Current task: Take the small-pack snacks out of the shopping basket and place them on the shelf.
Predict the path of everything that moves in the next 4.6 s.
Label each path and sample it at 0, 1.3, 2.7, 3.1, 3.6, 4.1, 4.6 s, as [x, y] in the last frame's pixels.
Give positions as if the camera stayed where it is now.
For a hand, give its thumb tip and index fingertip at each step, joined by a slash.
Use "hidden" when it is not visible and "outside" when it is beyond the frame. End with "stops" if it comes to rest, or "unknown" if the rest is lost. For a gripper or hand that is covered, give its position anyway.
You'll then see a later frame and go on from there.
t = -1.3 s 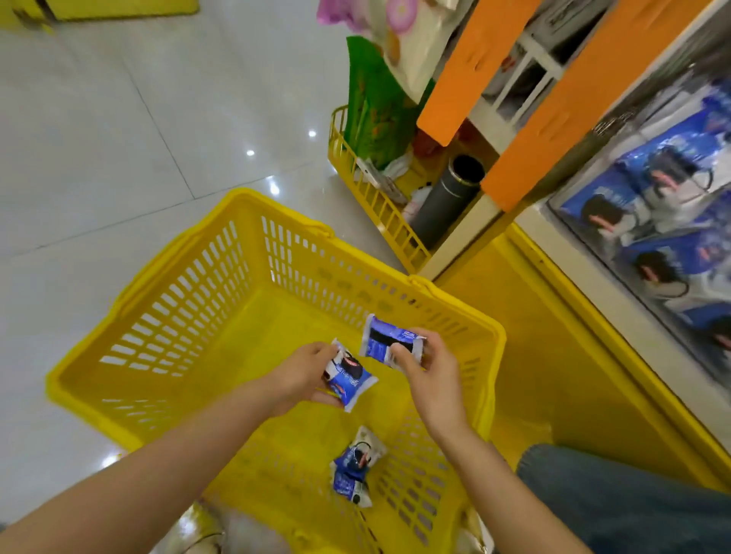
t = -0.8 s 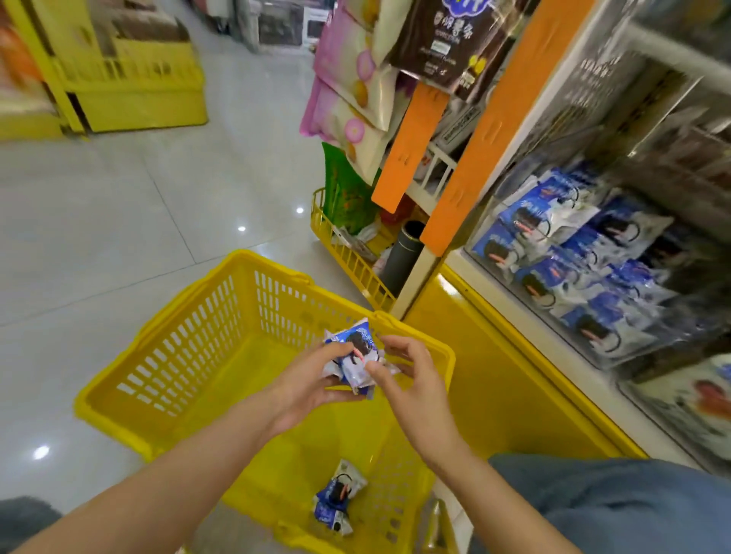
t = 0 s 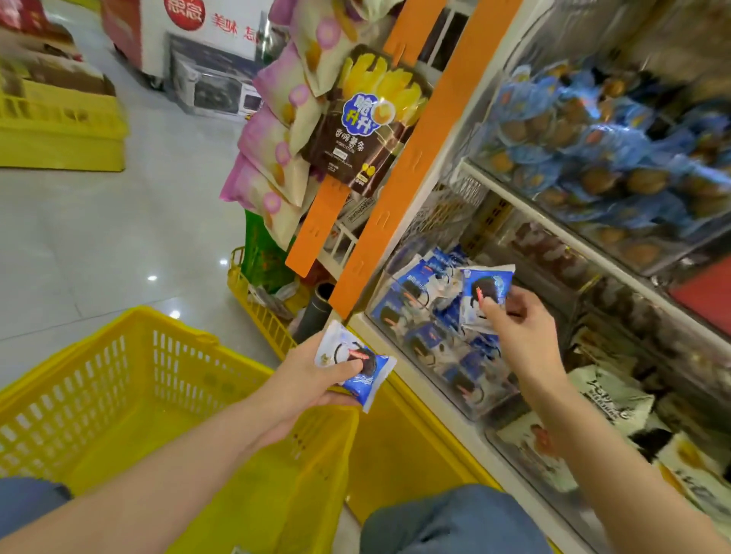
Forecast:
small blue-and-white cookie packet: [355, 363] [392, 357] [477, 299] [445, 301] hidden hidden hidden
small blue-and-white cookie packet: outside outside outside outside outside outside [262, 432]
small blue-and-white cookie packet: outside outside outside outside outside outside [227, 460]
left hand: [361, 363]/[364, 340] [404, 335]/[406, 329] [431, 308]/[431, 306] [383, 318]/[392, 310] [221, 529]/[226, 524] outside [217, 472]/[228, 462]
right hand: [483, 293]/[491, 284] [393, 316]/[388, 305] [477, 300]/[482, 291] [445, 289]/[445, 277] [256, 503]/[256, 488] outside [265, 439]/[275, 431]

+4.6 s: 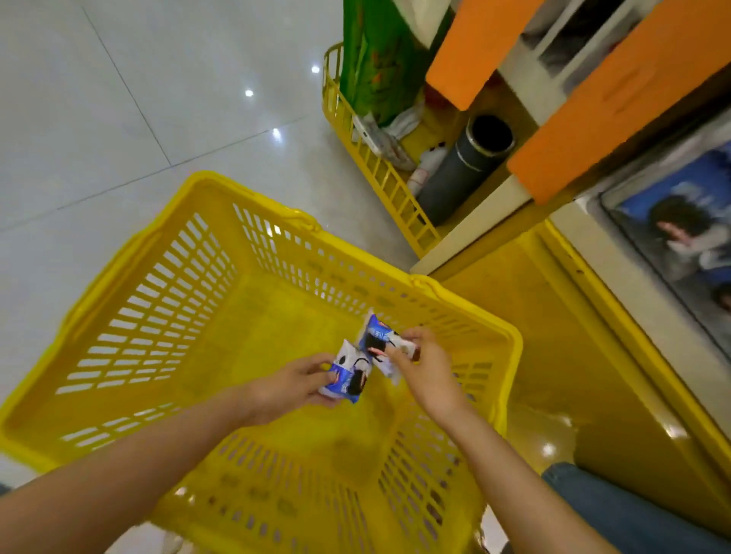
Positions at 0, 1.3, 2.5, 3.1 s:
small blue-and-white cookie packet: [385, 343] outside outside outside
small blue-and-white cookie packet: [347, 374] outside hidden outside
left hand: [336, 376]/[347, 369] [713, 295]/outside outside outside
right hand: [388, 347]/[399, 335] outside outside outside

